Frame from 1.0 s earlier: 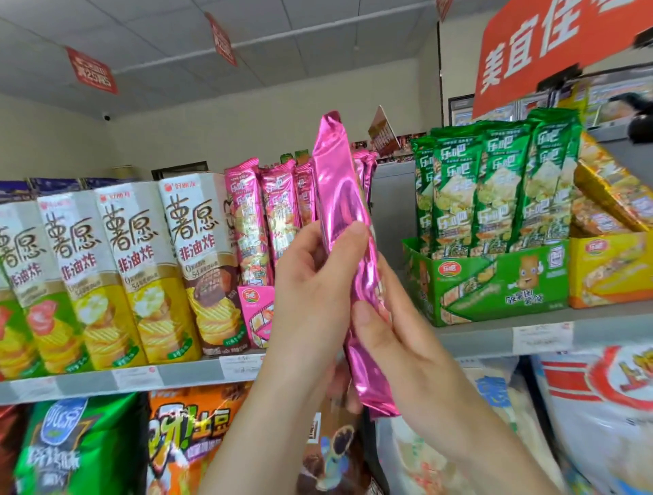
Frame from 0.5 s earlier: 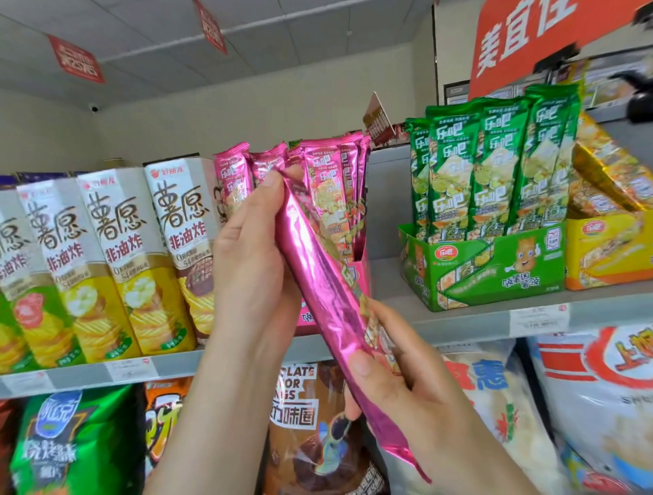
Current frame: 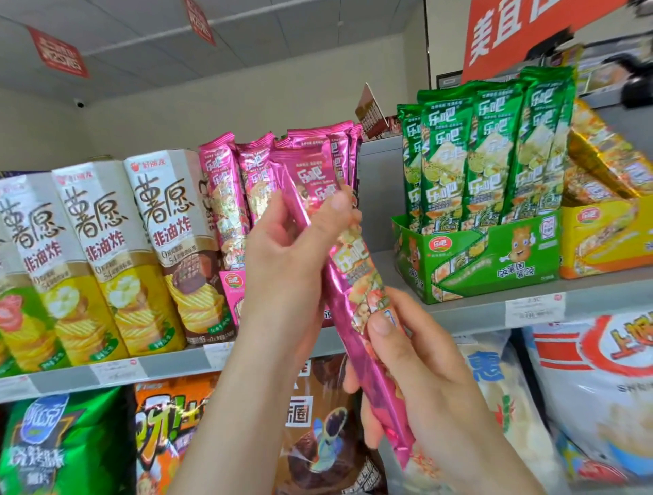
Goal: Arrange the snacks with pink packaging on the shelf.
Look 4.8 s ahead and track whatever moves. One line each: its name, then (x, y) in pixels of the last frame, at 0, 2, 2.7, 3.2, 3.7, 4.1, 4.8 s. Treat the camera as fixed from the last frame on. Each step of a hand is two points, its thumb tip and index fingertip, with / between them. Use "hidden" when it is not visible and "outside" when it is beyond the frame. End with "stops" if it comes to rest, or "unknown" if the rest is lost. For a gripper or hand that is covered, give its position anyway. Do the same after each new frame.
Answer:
pink foil snack pack: (349, 291) (317, 265) (336, 249) (348, 238) (413, 153) (408, 69) (320, 195)
left hand: (340, 196)/(337, 189) (311, 248)/(316, 234) unknown
right hand: (368, 327)/(344, 288) (406, 343)/(394, 300) unknown

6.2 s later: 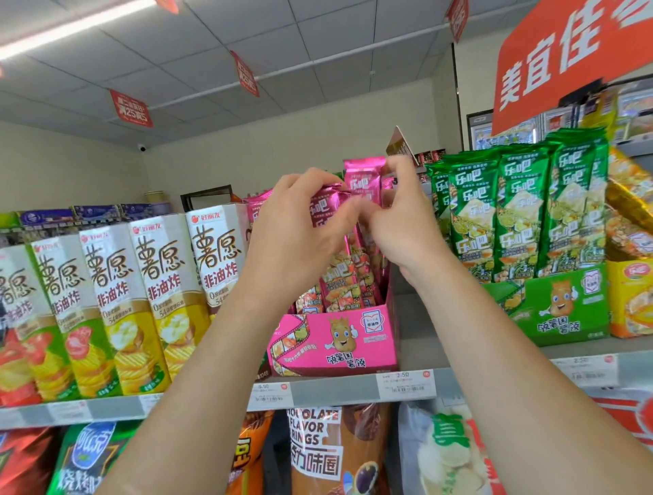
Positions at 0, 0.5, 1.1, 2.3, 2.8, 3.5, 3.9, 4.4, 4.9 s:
pink foil snack pack: (367, 230) (427, 93) (445, 326) (396, 436) (426, 427) outside outside (559, 448) (372, 374)
left hand: (360, 195)/(348, 187) (328, 180)/(329, 184) (344, 185)/(359, 189) unknown
right hand: (357, 196)/(367, 169) (440, 64)/(488, 7) (433, 237)/(422, 201) outside/(385, 413) unknown

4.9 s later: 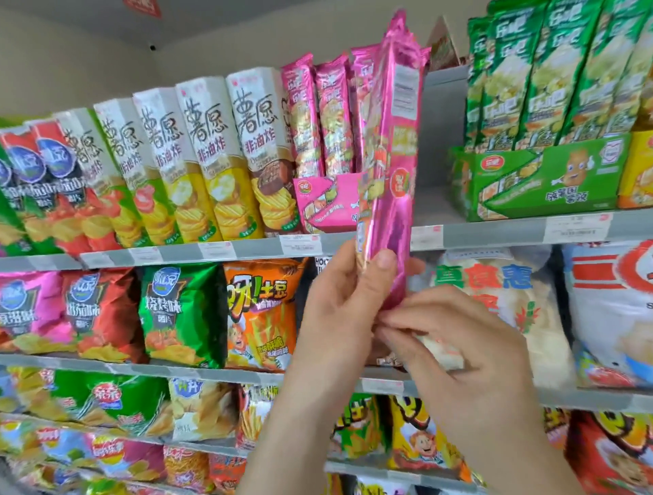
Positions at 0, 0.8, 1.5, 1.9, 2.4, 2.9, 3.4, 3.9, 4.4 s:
pink foil snack pack: (390, 168) (349, 148) (467, 17) outside outside (400, 5) (387, 78) hidden hidden
left hand: (392, 251)/(415, 255) (346, 284)/(318, 206) (425, 179)/(423, 174) (404, 151)/(416, 169) (400, 51)/(401, 42) (367, 66)/(382, 44) (407, 46)/(379, 38) (397, 58)/(407, 31) (393, 54)/(385, 46)
right hand: (385, 322)/(375, 319) (322, 171)/(347, 153) (450, 26)/outside outside outside (381, 28)/outside (394, 74)/(398, 51) (402, 111)/(395, 110) (396, 72)/(397, 54)

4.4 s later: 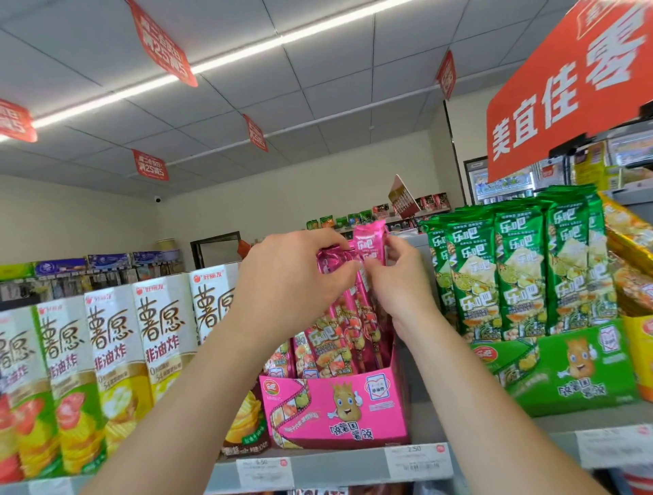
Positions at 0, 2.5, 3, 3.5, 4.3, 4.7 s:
pink foil snack pack: (375, 286) hidden hidden outside outside outside

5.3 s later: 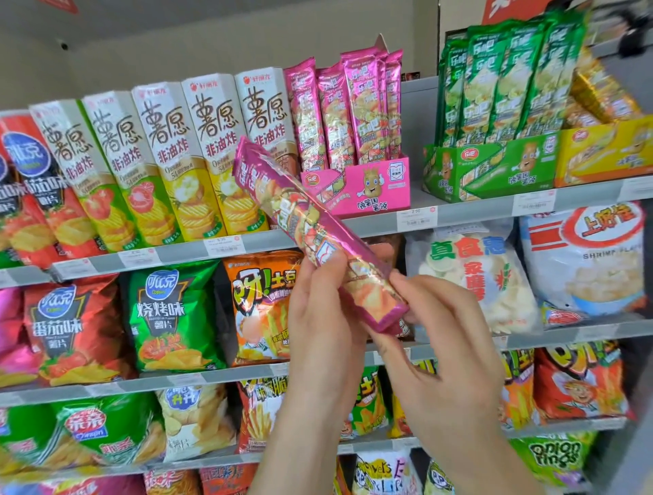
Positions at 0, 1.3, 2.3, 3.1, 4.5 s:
pink foil snack pack: (316, 235) (386, 186) outside (390, 105) hidden
left hand: (345, 255)/(364, 247) (391, 179)/(380, 157) (402, 44)/(403, 46) (390, 74)/(377, 64) (410, 134)/(383, 119)
right hand: (380, 317)/(399, 272) (417, 257)/(411, 219) (444, 43)/(454, 6) (381, 128)/(390, 117) (421, 84)/(384, 99)

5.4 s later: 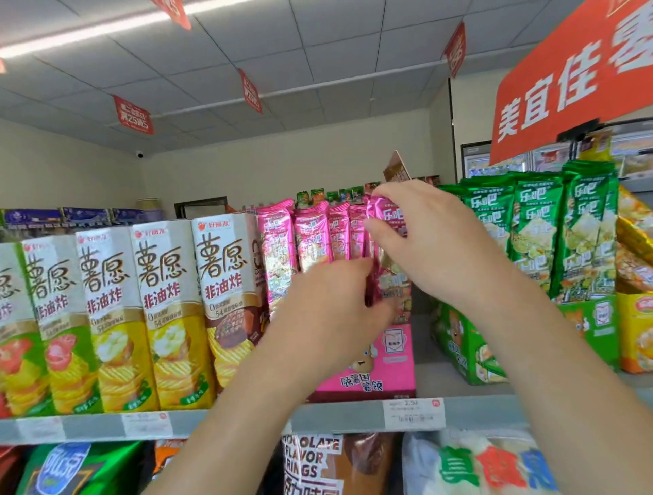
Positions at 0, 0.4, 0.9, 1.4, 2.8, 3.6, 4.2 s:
pink foil snack pack: hidden hidden hidden hidden (170, 424) (71, 468) (145, 439)
left hand: (396, 289)/(379, 267) (339, 212)/(323, 199) (352, 258)/(321, 224) (343, 261)/(334, 209) (108, 279)/(166, 279) (93, 453)/(108, 433) (139, 490)/(155, 444)
right hand: (365, 217)/(372, 186) (376, 254)/(374, 244) (373, 260)/(355, 208) (342, 219)/(361, 223) (167, 485)/(184, 404) outside/(102, 480) (180, 487)/(158, 466)

